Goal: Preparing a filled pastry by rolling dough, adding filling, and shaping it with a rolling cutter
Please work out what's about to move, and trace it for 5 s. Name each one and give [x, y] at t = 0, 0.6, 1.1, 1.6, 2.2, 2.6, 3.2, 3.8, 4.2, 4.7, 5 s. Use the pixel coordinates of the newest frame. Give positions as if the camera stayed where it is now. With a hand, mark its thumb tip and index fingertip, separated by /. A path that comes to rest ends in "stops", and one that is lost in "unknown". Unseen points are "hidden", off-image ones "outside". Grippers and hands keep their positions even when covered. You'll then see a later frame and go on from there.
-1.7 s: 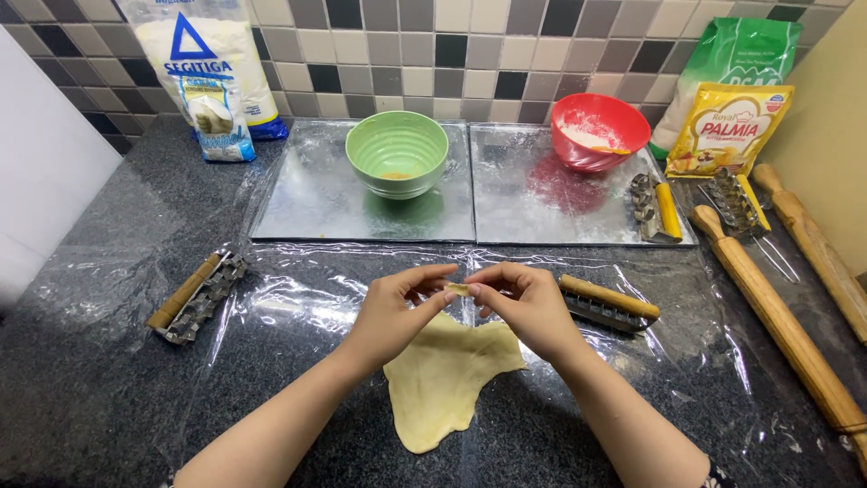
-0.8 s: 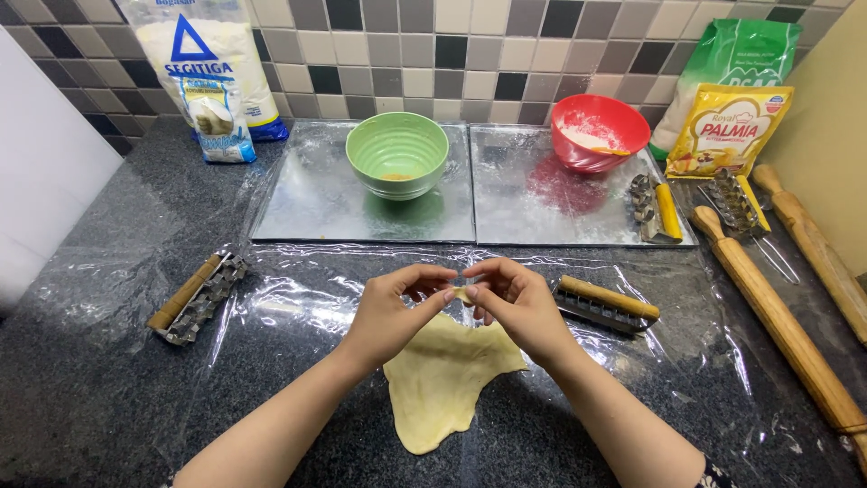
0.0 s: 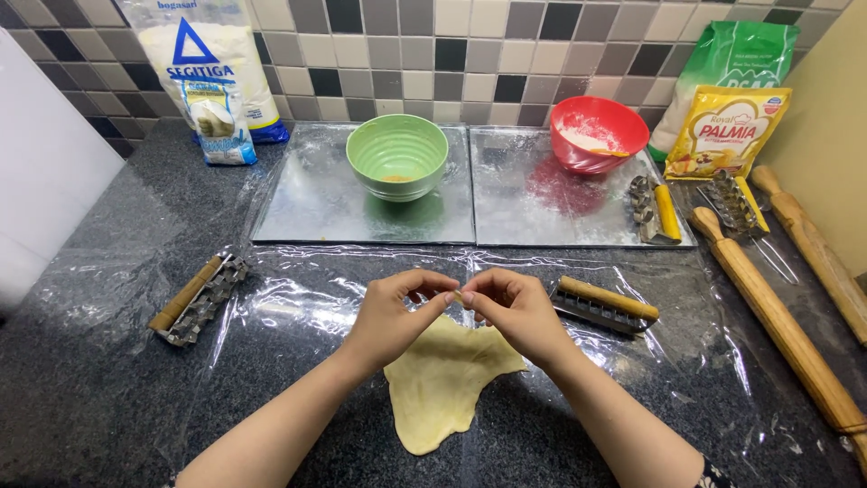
small piece of dough: [458, 296] [456, 288] [447, 279] [444, 281] [452, 293] [452, 277] [458, 305] [462, 287] [464, 289] [455, 305] [455, 307]
left hand: [452, 296]/[456, 283] [456, 294]/[454, 273] [452, 287]/[449, 280] [454, 290]/[452, 282] [454, 289]/[450, 288] [445, 278]/[451, 270] [461, 311]/[463, 301] [456, 295]/[462, 287] [457, 295]/[455, 277] [455, 289]/[451, 290] [455, 292]/[452, 294]
right hand: [463, 296]/[460, 291] [465, 295]/[462, 287] [469, 293]/[453, 268] [464, 301]/[448, 275] [453, 298]/[452, 283] [461, 289]/[459, 284] [464, 302]/[461, 297] [466, 291]/[464, 284] [466, 287]/[469, 279] [455, 298]/[455, 286] [452, 302]/[454, 288]

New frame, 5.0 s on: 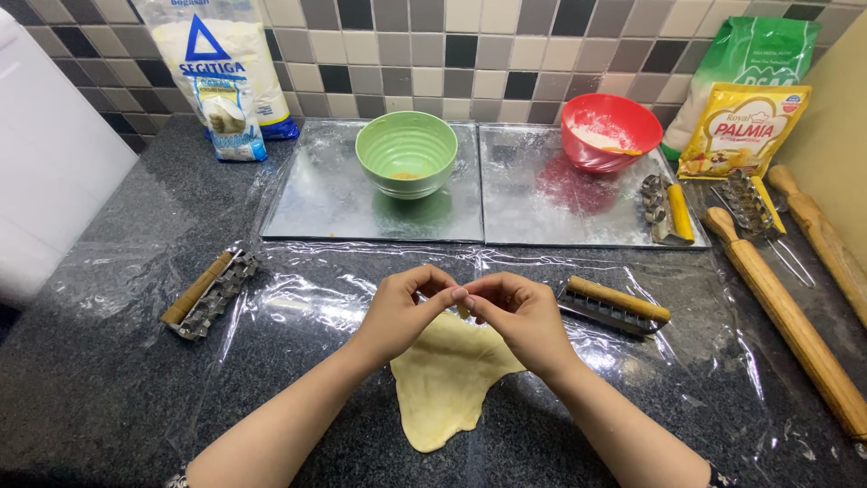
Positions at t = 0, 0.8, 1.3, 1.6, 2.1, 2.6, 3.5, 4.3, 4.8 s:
small piece of dough: [463, 306] [458, 313] [458, 289] [461, 287] [434, 254] [478, 224] [478, 233] stops
left hand: [464, 291]/[461, 293] [462, 292]/[465, 290] [454, 274]/[462, 278] [458, 283]/[456, 275] [431, 243]/[431, 241] [475, 220]/[474, 213] [471, 228]/[470, 223] [460, 230]/[458, 228] [458, 229]/[453, 229]
right hand: [460, 300]/[462, 286] [456, 308]/[460, 292] [453, 303]/[455, 282] [462, 295]/[457, 294] [494, 268]/[488, 261] [497, 267]/[491, 261] [500, 266]/[494, 259] [513, 258]/[506, 250] [512, 258]/[505, 250]

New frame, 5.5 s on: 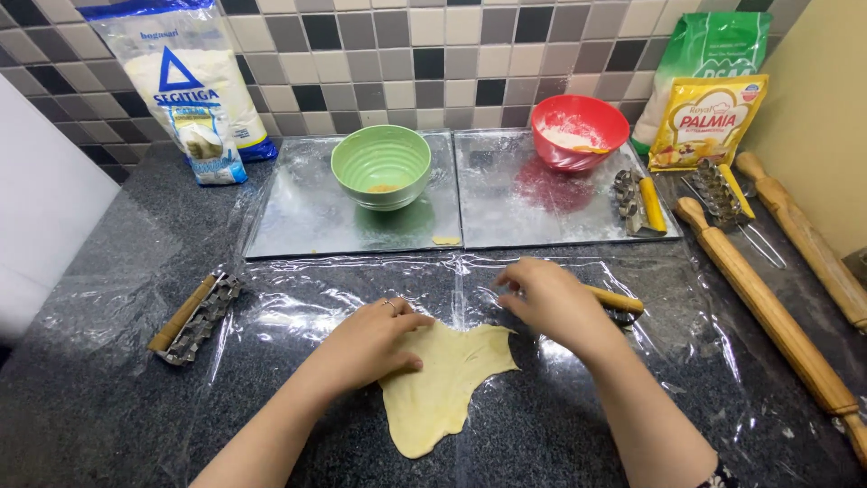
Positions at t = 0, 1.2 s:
left hand: [416, 367]/[427, 327] [414, 392]/[432, 337]
right hand: [505, 301]/[505, 287] [570, 277]/[572, 270]

